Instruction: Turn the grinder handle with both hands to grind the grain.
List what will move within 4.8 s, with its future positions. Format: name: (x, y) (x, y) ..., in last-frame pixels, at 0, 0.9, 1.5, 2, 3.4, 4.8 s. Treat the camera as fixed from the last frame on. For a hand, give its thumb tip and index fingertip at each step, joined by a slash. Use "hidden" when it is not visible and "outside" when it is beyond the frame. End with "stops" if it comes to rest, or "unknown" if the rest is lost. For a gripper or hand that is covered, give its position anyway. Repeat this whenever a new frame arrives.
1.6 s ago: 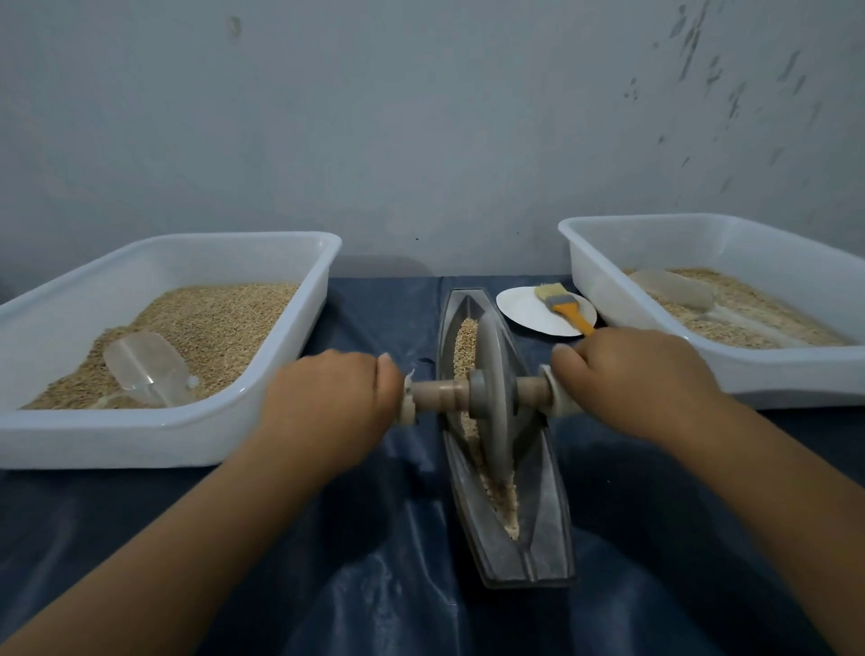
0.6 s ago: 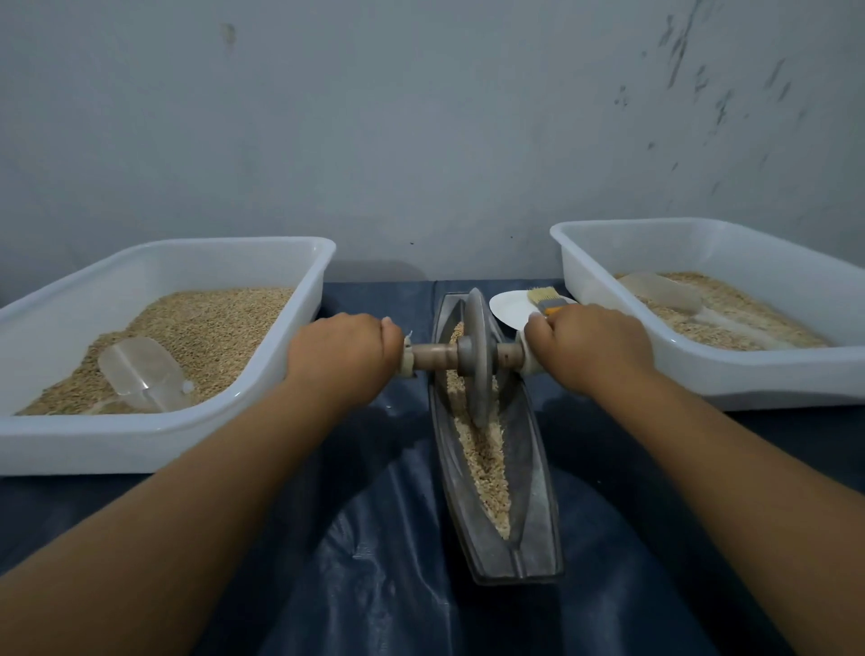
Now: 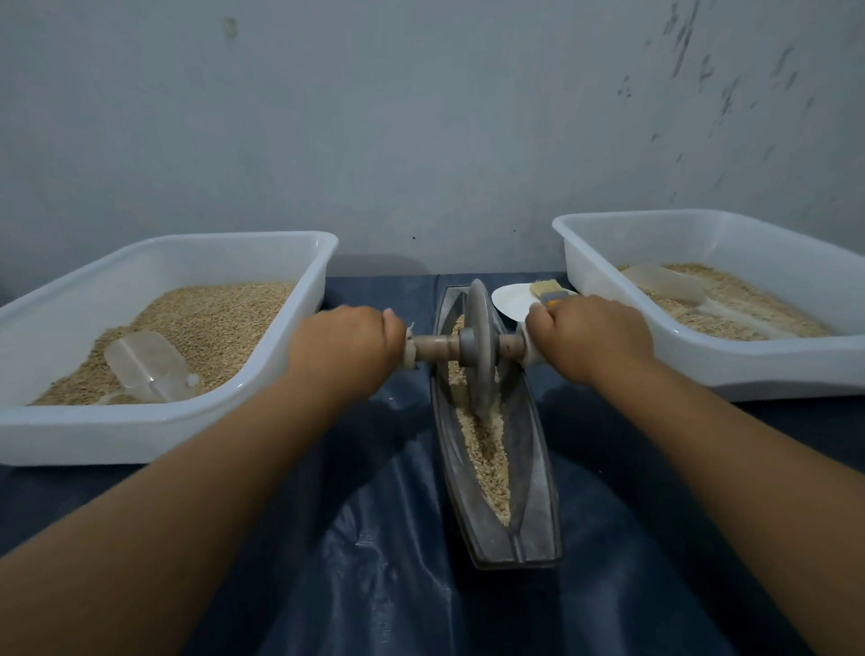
metal grinding wheel with wooden handles: (480, 348) (494, 398) (482, 375) (475, 347) stops
left hand: (375, 344)/(381, 313) (357, 406)/(361, 374) (365, 375)/(370, 339) (373, 349)/(376, 319) stops
right hand: (542, 300)/(560, 339) (559, 344)/(601, 399) (544, 321)/(569, 368) (535, 294)/(555, 334) (540, 301)/(557, 343) (537, 303)/(558, 342)

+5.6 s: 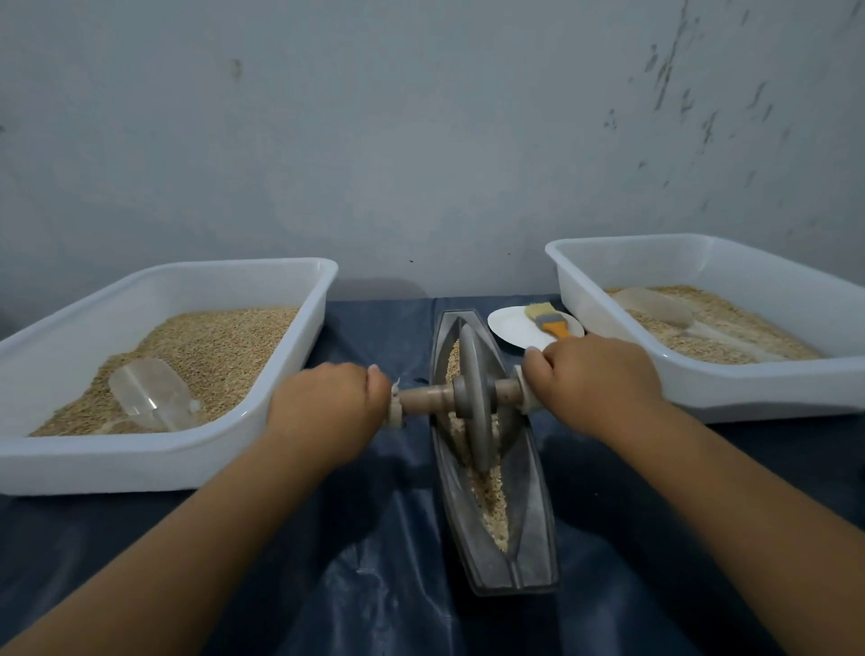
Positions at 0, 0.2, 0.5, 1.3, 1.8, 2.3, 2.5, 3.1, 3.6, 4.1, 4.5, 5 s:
metal grinding wheel with wooden handles: (476, 396) (492, 438) (474, 370) (470, 379) (487, 420) (483, 388) (478, 387) (491, 432) (472, 355) (495, 432) (469, 361) (477, 402)
left hand: (357, 409)/(364, 375) (341, 436)/(345, 422) (365, 365)/(371, 344) (359, 390)/(361, 359) (347, 430)/(358, 399) (364, 387)/(367, 362) (363, 390)/(364, 366) (345, 448)/(349, 408) (361, 358)/(369, 318) (321, 462)/(348, 404) (370, 364)/(372, 339) (353, 406)/(359, 368)
right hand: (532, 344)/(558, 391) (551, 373)/(585, 431) (532, 322)/(550, 352) (528, 322)/(551, 367) (557, 360)/(575, 411) (549, 339)/(563, 376) (548, 345)/(558, 372) (568, 366)/(595, 416) (529, 308)/(545, 350) (557, 373)/(594, 426) (526, 312)/(545, 352) (531, 335)/(558, 384)

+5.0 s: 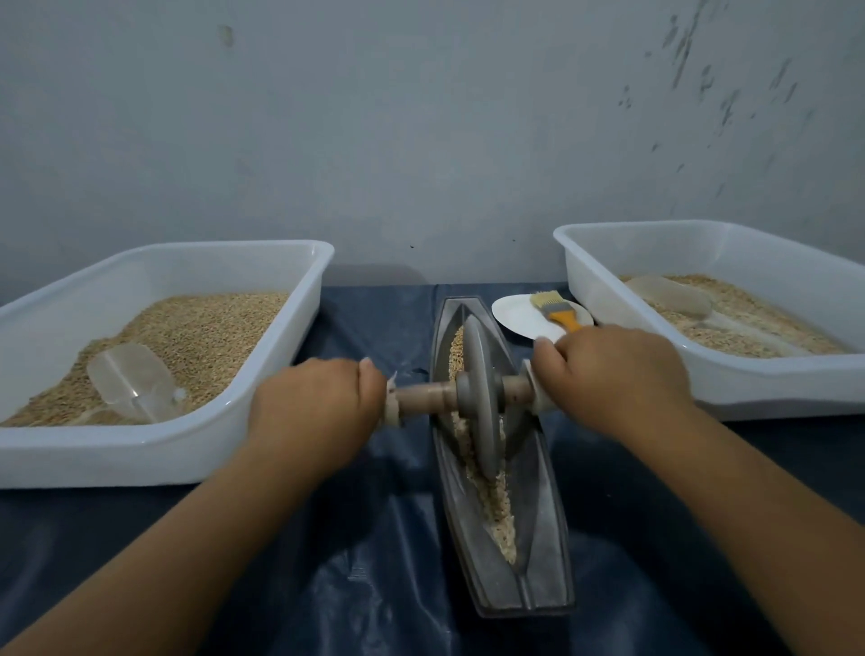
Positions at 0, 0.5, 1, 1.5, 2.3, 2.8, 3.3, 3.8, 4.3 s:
metal grinding wheel with wooden handles: (481, 395) (500, 426) (486, 399) (485, 377) (497, 423) (475, 374) (484, 375) (500, 433) (490, 423)
left hand: (347, 398)/(354, 357) (322, 449)/(342, 400) (353, 415)/(363, 371) (361, 374)/(369, 342) (342, 442)/(357, 392) (359, 385)/(364, 354) (355, 377)/(361, 337) (317, 450)/(332, 409) (331, 450)/(340, 406)
right hand: (541, 324)/(569, 377) (566, 379)/(596, 404) (548, 345)/(578, 391) (546, 322)/(564, 368) (558, 361)/(602, 417) (538, 319)/(561, 364) (543, 321)/(567, 365) (560, 360)/(613, 420) (555, 356)/(601, 413)

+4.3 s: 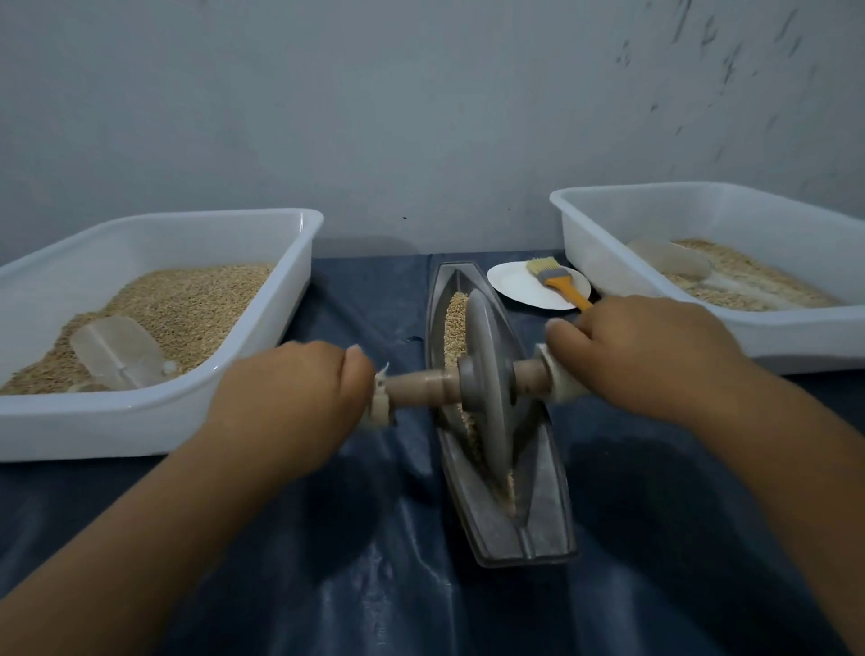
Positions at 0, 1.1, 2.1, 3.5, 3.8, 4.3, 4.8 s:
metal grinding wheel with wooden handles: (488, 383) (476, 333) (493, 372) (491, 360) (488, 369) (496, 383) (481, 332)
left hand: (327, 415)/(334, 370) (351, 338)/(356, 305) (338, 393)/(352, 343) (350, 380)/(358, 333) (329, 395)/(343, 345) (333, 407)/(349, 355) (359, 335)/(369, 300)
right hand: (554, 313)/(600, 369) (541, 274)/(560, 322) (554, 313)/(593, 368) (550, 306)/(581, 360) (551, 303)/(585, 364) (561, 316)/(605, 376) (544, 278)/(559, 324)

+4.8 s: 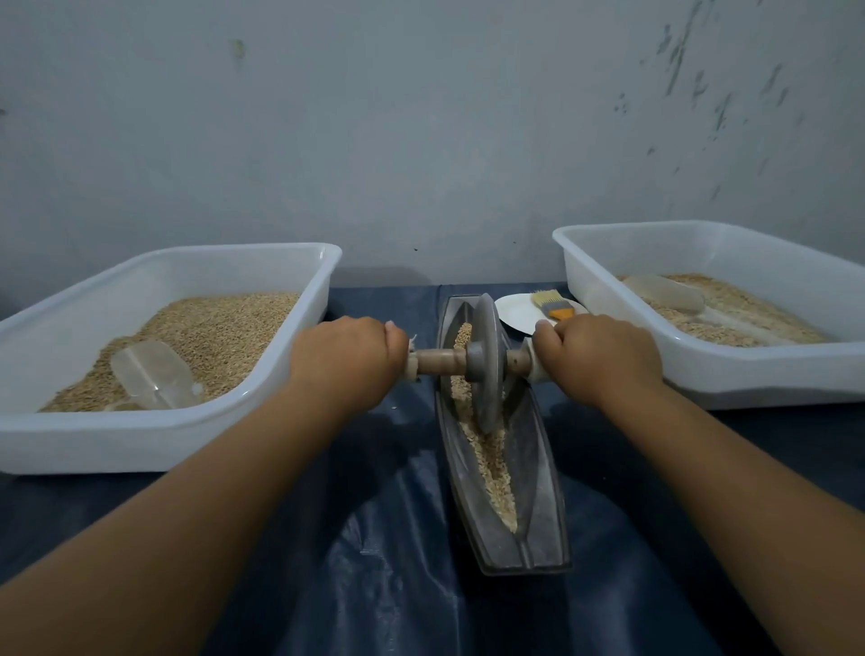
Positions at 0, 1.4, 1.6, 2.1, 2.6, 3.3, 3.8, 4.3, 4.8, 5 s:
metal grinding wheel with wooden handles: (487, 361) (483, 362) (493, 405) (482, 361) (487, 366) (492, 376) (501, 413) (481, 373) (481, 351) (481, 366)
left hand: (374, 362)/(384, 329) (372, 357)/(376, 336) (353, 424)/(363, 386) (371, 366)/(370, 349) (371, 360)/(375, 340) (365, 372)/(374, 341) (321, 435)/(350, 392) (368, 387)/(374, 357) (381, 353)/(380, 335) (374, 373)/(377, 352)
right hand: (545, 312)/(559, 355) (540, 310)/(558, 348) (556, 345)/(588, 400) (543, 316)/(560, 349) (549, 319)/(567, 359) (553, 326)/(570, 368) (569, 355)/(608, 403) (540, 322)/(562, 359) (532, 306)/(555, 341) (535, 316)/(557, 352)

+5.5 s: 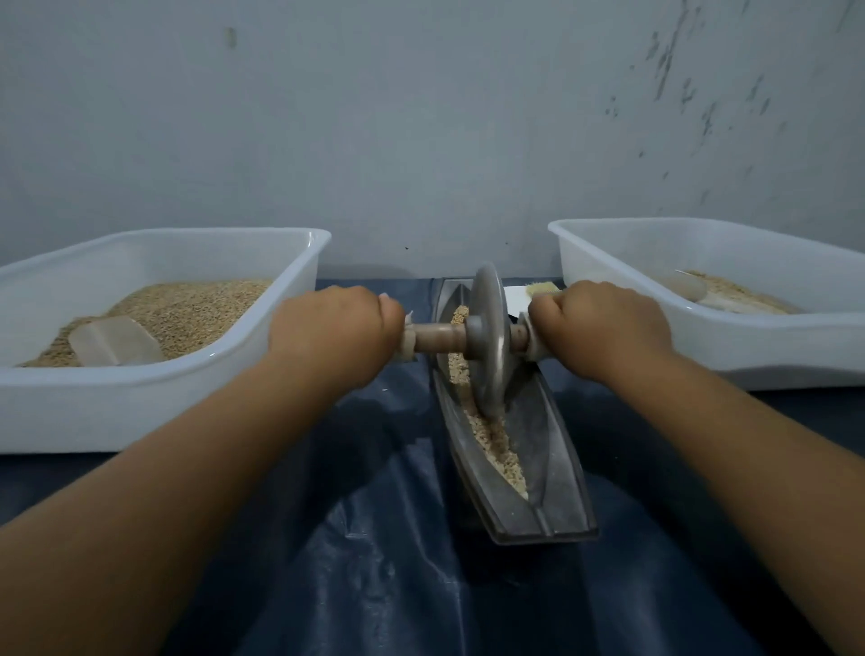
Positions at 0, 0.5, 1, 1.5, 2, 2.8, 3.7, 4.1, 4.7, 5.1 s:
metal grinding wheel with wooden handles: (489, 338) (514, 380) (476, 310) (500, 386) (477, 321) (476, 315) (483, 346) (490, 351) (504, 381) (482, 320)
left hand: (367, 330)/(373, 311) (353, 375)/(366, 358) (364, 321)/(371, 292) (322, 435)/(341, 368) (365, 335)/(375, 305) (368, 332)/(378, 301) (365, 358)/(370, 327) (356, 352)/(367, 308) (364, 364)/(341, 386) (370, 312)/(383, 278)
right hand: (545, 287)/(567, 331) (571, 323)/(614, 370) (525, 265)/(545, 308) (550, 316)/(597, 368) (529, 277)/(550, 320) (527, 273)/(549, 315) (532, 291)/(557, 338) (538, 291)/(567, 342) (570, 318)/(613, 389) (536, 275)/(545, 319)

